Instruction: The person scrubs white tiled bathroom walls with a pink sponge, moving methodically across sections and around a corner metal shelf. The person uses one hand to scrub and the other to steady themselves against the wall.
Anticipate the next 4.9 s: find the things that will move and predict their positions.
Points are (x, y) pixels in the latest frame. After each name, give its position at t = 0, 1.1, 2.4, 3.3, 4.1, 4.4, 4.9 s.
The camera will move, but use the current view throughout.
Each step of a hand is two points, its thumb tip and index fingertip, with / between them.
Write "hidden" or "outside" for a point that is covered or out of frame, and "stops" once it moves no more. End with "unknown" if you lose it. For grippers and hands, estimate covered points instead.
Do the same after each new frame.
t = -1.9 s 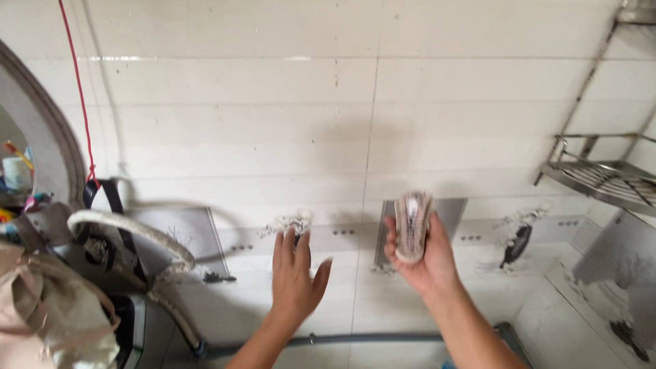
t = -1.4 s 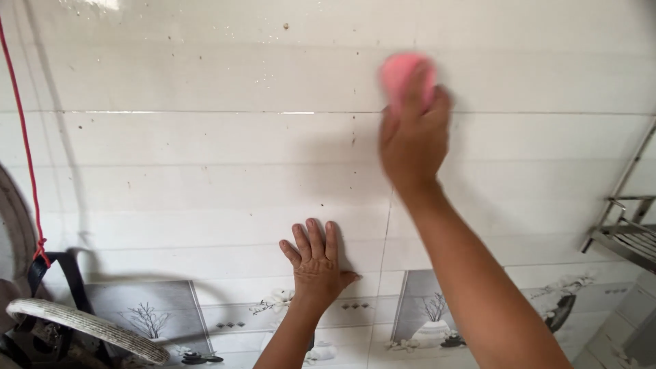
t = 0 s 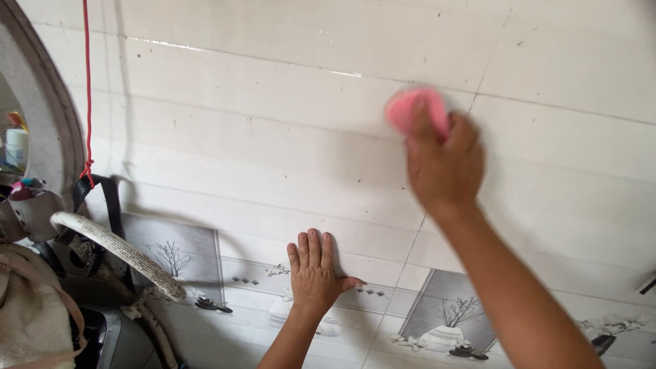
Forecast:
pink scrub brush: (418, 115) (513, 85) outside (534, 187) outside outside outside
left hand: (366, 285)/(324, 234) (392, 278)/(366, 224) (430, 259)/(467, 200) (556, 194)/(525, 190) outside outside outside
right hand: (411, 139)/(423, 102) (490, 109)/(526, 69) outside (540, 238)/(584, 204) (613, 195)/(640, 172) (621, 196)/(645, 172) (621, 195)/outside

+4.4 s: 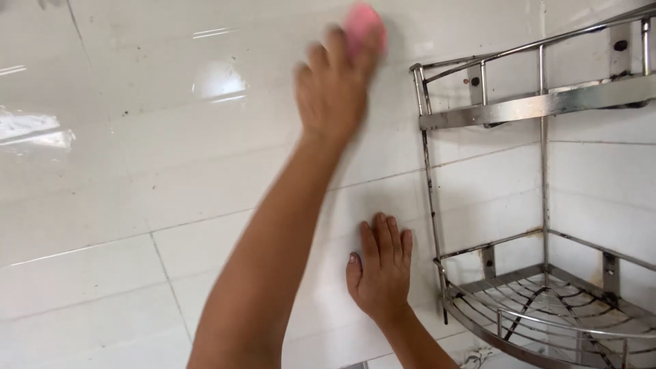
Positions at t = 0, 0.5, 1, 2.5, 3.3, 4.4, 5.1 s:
pink scrub brush: (363, 33) (356, 132) (380, 162) outside (238, 43) outside (167, 35)
left hand: (345, 62)/(368, 25) (336, 152)/(365, 117) (362, 195)/(389, 152) outside (230, 76)/(246, 29) (54, 9)/outside (181, 84)/(170, 18)
right hand: (355, 254)/(364, 224) (359, 252)/(374, 224) (359, 254)/(375, 223) (357, 254)/(371, 224) (360, 256)/(375, 226) (366, 248)/(377, 221) (367, 249)/(382, 221)

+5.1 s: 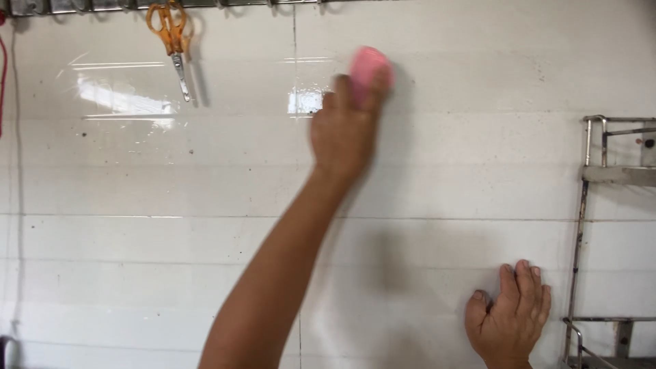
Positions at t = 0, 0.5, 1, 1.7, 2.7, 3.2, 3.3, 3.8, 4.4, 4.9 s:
pink scrub brush: (369, 76) (316, 130) (308, 189) (301, 258) (139, 142) (203, 191) (201, 188) (237, 149) (234, 338) (215, 343)
left hand: (359, 112)/(380, 65) (315, 140)/(323, 117) (306, 199)/(316, 181) (282, 267)/(311, 252) (166, 162)/(136, 132) (195, 215)/(206, 183) (193, 206)/(201, 177) (232, 169)/(234, 140) (229, 355)/(246, 338) (213, 363)/(224, 343)
right hand: (483, 293)/(508, 268) (487, 293)/(509, 269) (486, 297)/(506, 272) (485, 297)/(505, 272) (279, 284)/(284, 254) (285, 282)/(290, 253) (285, 283)/(290, 253) (284, 284)/(288, 255) (289, 284)/(294, 256) (284, 290)/(294, 260)

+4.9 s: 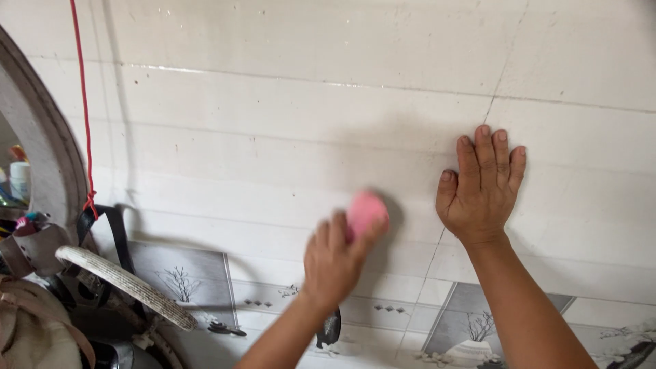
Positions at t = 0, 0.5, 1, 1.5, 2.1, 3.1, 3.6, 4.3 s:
pink scrub brush: (367, 216) (351, 223) (322, 216) (379, 227) (412, 219) (445, 308) (406, 213) outside
left hand: (363, 232)/(382, 217) (352, 239)/(334, 229) (327, 222)/(331, 211) (358, 239)/(392, 227) (411, 231)/(428, 214) (444, 319)/(461, 309) (411, 226)/(418, 204) outside
right hand: (446, 170)/(462, 137) (452, 172)/(463, 139) (449, 178)/(458, 144) (462, 177)/(462, 147) (480, 259)/(473, 237) (512, 320)/(501, 293) (511, 333)/(502, 307) outside

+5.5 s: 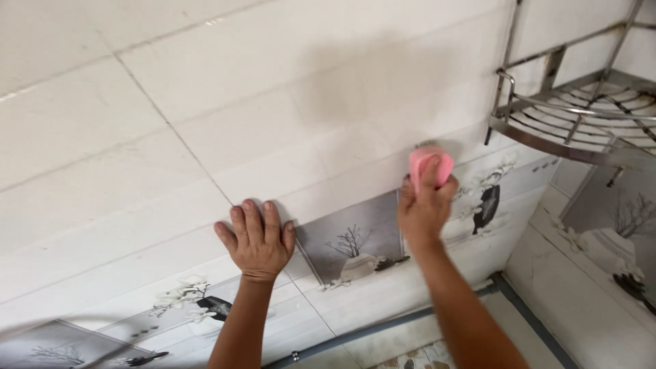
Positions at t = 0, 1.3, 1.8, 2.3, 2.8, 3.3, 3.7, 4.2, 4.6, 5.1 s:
pink scrub brush: (429, 169) (447, 186) (452, 133) (466, 78) (464, 74) outside (442, 79) (518, 141) (526, 140) (485, 167)
left hand: (291, 226)/(270, 201) (300, 225)/(277, 202) (299, 223)/(275, 200) (299, 219)/(277, 196) (297, 216)/(273, 192) (293, 218)/(269, 193) (289, 215)/(265, 190) (288, 219)/(263, 194) (281, 234)/(251, 206) (343, 238)/(337, 217)
right hand: (408, 179)/(433, 157) (446, 189)/(439, 191) (434, 154)/(451, 126) (437, 99)/(471, 59) (434, 93)/(469, 51) (428, 16)/outside (414, 100)/(450, 57) (495, 155)/(527, 136) (501, 153)/(535, 135) (469, 176)/(487, 157)

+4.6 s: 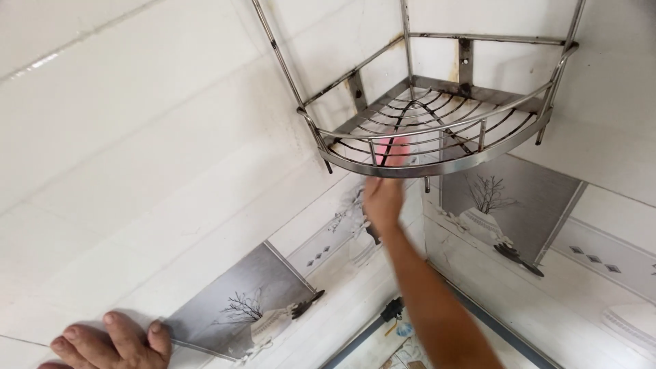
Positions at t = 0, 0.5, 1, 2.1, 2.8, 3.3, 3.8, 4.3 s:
pink scrub brush: (392, 153) (370, 184) (400, 242) (369, 179) (345, 267) (281, 340) (277, 348) (389, 268)
left hand: (158, 330)/(107, 312) (248, 300)/(229, 283) (252, 302)/(236, 285) (250, 303)/(229, 286) (256, 308)/(242, 290) (235, 328)/(242, 308) outside/(184, 352) outside/(190, 363)
right hand: (375, 170)/(397, 146) (359, 197)/(368, 175) (398, 244)/(400, 233) (355, 191)/(376, 173) (340, 266)/(335, 287) (262, 352)/(270, 356) (281, 350)/(290, 319) (378, 270)/(405, 265)

